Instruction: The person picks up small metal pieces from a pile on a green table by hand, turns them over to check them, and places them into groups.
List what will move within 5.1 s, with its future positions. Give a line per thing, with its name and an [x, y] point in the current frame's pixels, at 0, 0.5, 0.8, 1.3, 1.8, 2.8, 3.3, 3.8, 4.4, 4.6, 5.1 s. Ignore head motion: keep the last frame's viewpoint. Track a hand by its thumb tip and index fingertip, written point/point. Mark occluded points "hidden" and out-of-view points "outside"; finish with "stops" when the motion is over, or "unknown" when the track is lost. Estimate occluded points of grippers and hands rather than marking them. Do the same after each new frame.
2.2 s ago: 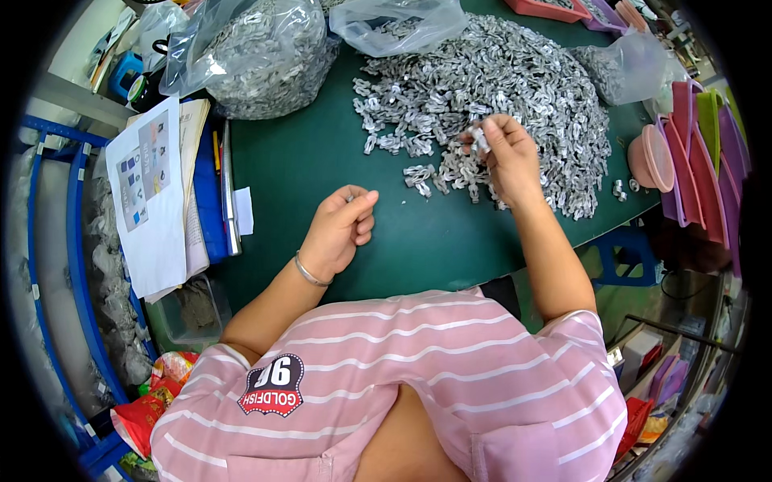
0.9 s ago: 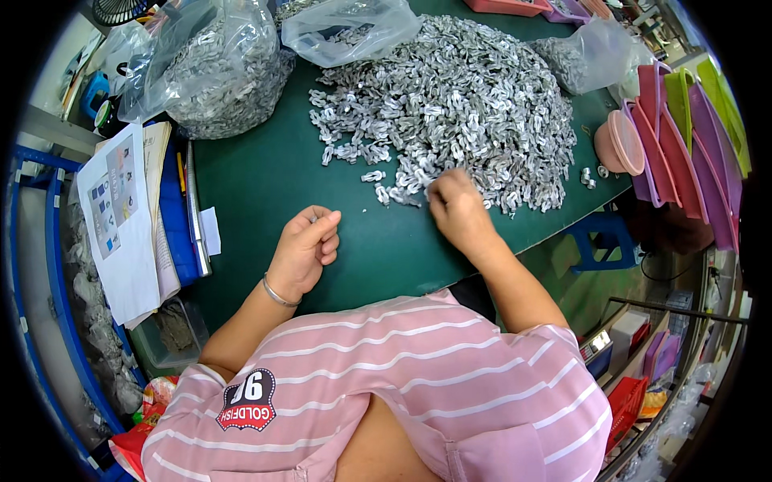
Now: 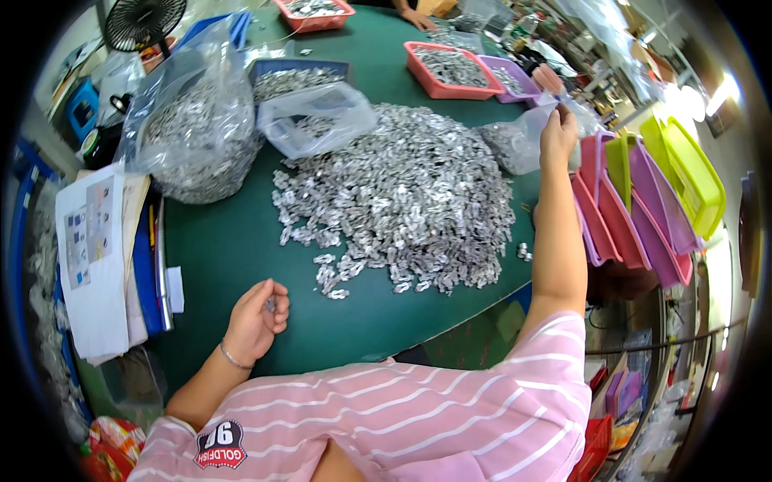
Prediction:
handful of small metal pieces: [270, 305] [279, 296] [279, 304] [292, 305] [290, 299] [289, 302] [282, 296] [296, 306] [278, 305] [271, 305] [289, 308]
small metal piece: hidden hidden [337, 286] [324, 296] [315, 304] [321, 301] hidden hidden hidden hidden hidden
small metal piece: hidden hidden hidden hidden hidden hidden [340, 304] [322, 304] [305, 304] hidden hidden
left hand: [267, 279]/[279, 291] [275, 272]/[291, 282] [273, 273]/[289, 284] [319, 309]/[316, 297] [303, 293]/[316, 292] [309, 301]/[312, 298] [293, 289]/[303, 293] [321, 314]/[318, 301] [298, 299]/[301, 299] [269, 278]/[274, 288] [316, 313]/[313, 300]
right hand: [555, 110]/[556, 105] [344, 292]/[332, 280] [353, 286]/[344, 279] [334, 294]/[329, 291] [321, 311]/[327, 292] [324, 308]/[329, 290] [348, 311]/[347, 297] [327, 309]/[329, 301] [333, 302]/[333, 293] [327, 309]/[324, 301] [326, 304]/[324, 301]

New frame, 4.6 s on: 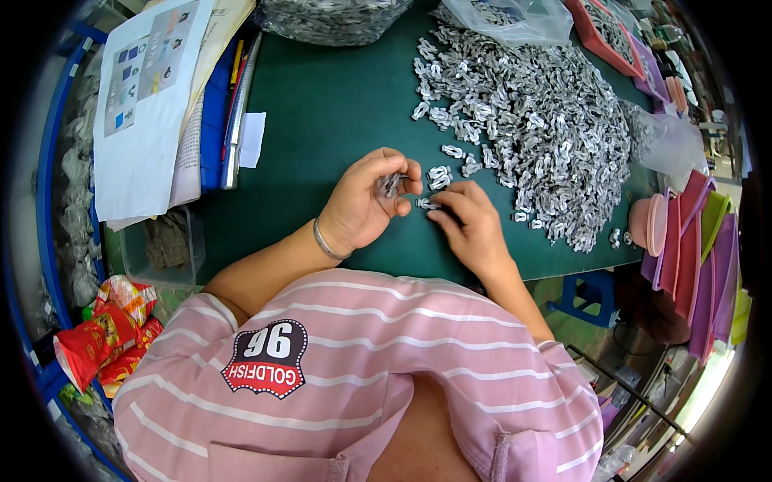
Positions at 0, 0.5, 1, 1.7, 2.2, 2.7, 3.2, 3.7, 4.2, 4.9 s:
handful of small metal pieces: [388, 186] [406, 196] [389, 186] [405, 196] [397, 196] [407, 188] [400, 180] [399, 190] hidden hidden
small metal piece: hidden [444, 180] [438, 187] [436, 202] [418, 194] hidden hidden hidden hidden hidden
small metal piece: [439, 174] [439, 174] [439, 174] [439, 174] [439, 174] [450, 180] [466, 191] [449, 150] [451, 171] [463, 173]
left hand: [397, 152]/[400, 167] [438, 213]/[439, 196] [395, 154]/[409, 163] [436, 204]/[436, 193] [401, 166]/[418, 176] [425, 198]/[422, 171] [418, 194]/[412, 172] [417, 146]/[430, 170] unknown
right hand: [440, 211]/[441, 200] [448, 206]/[451, 202] [436, 194]/[442, 181] [448, 205]/[446, 196] [457, 173]/[456, 164] [460, 178]/[456, 166] [478, 200]/[487, 188] [463, 158]/[464, 149] [460, 176]/[460, 171] [477, 186]/[482, 184]

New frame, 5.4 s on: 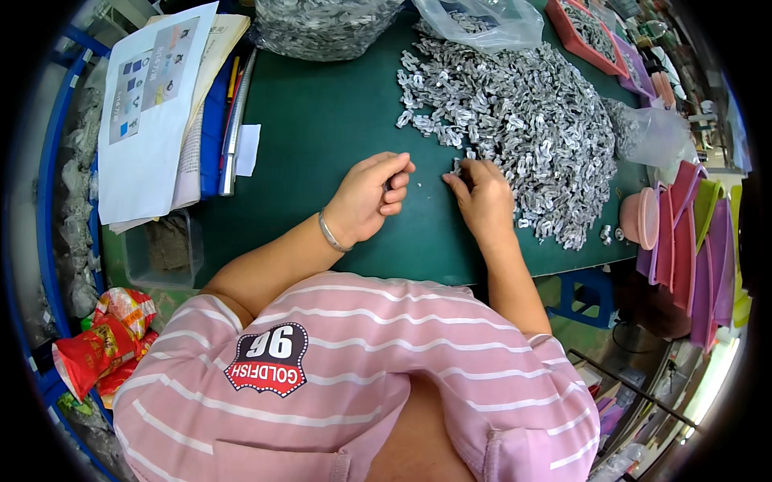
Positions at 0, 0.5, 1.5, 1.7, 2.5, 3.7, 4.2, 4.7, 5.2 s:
handful of small metal pieces: [388, 183] [397, 187] [388, 187] [387, 179] hidden hidden [374, 187] [375, 191] [377, 193]
left hand: [404, 154]/[409, 169] [429, 190]/[428, 190] [397, 159]/[407, 160] [418, 178]/[420, 170] [385, 147]/[398, 158] [407, 176]/[408, 177] [384, 161]/[395, 166] [388, 164]/[395, 169] [392, 168]/[397, 171]
right hand: [454, 176]/[466, 167] [448, 190]/[448, 182] [446, 179]/[453, 174] [449, 184]/[448, 180] [435, 191]/[415, 172] [421, 186]/[429, 162] [560, 114]/[566, 114] [625, 215]/[626, 217] [611, 238]/[609, 241]

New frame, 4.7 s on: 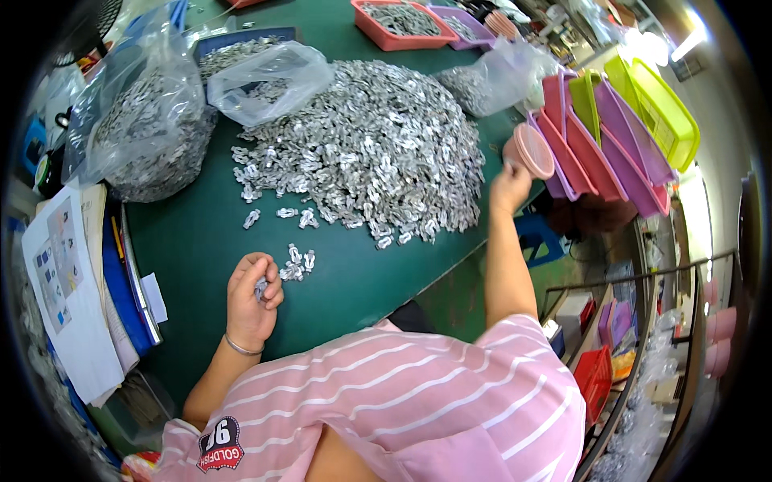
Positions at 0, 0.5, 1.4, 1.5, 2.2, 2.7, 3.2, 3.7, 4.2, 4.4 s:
handful of small metal pieces: [261, 287] [263, 287] [264, 281] [265, 281] [277, 279] [273, 283] [269, 280] hidden hidden hidden
left hand: [259, 259]/[267, 260] [264, 260]/[269, 260] [260, 253]/[267, 248] [262, 254]/[268, 249] [299, 270]/[295, 263] [298, 273]/[297, 266] [291, 267]/[292, 260] [272, 254]/[278, 253] [246, 254]/[252, 251] [252, 254]/[258, 251]
right hand: [508, 164]/[510, 165] [512, 188]/[512, 191] [335, 261]/[322, 253] [334, 251]/[323, 241] [311, 274]/[311, 267] [308, 276]/[303, 263] [307, 263]/[305, 259] [285, 41]/[279, 40] [300, 266]/[291, 258] [301, 255]/[293, 248]

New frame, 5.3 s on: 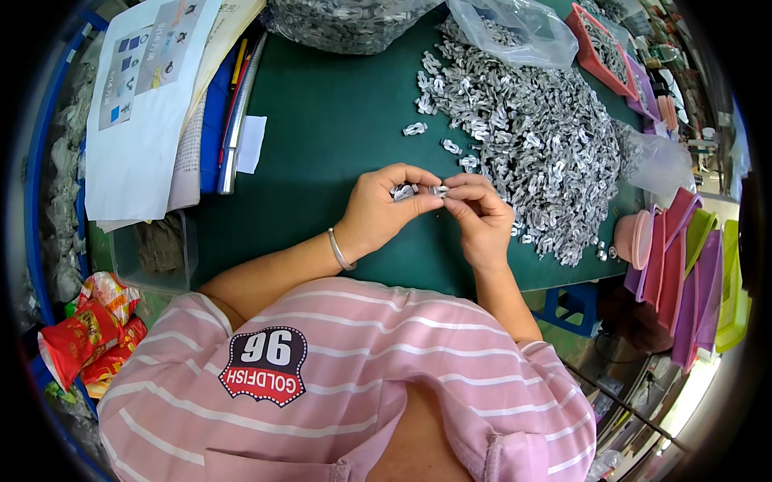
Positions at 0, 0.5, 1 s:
small metal piece: [440, 190] [432, 198] [418, 186]
left hand: [432, 195]/[432, 186] [428, 185]/[434, 183] [406, 167]/[423, 165]

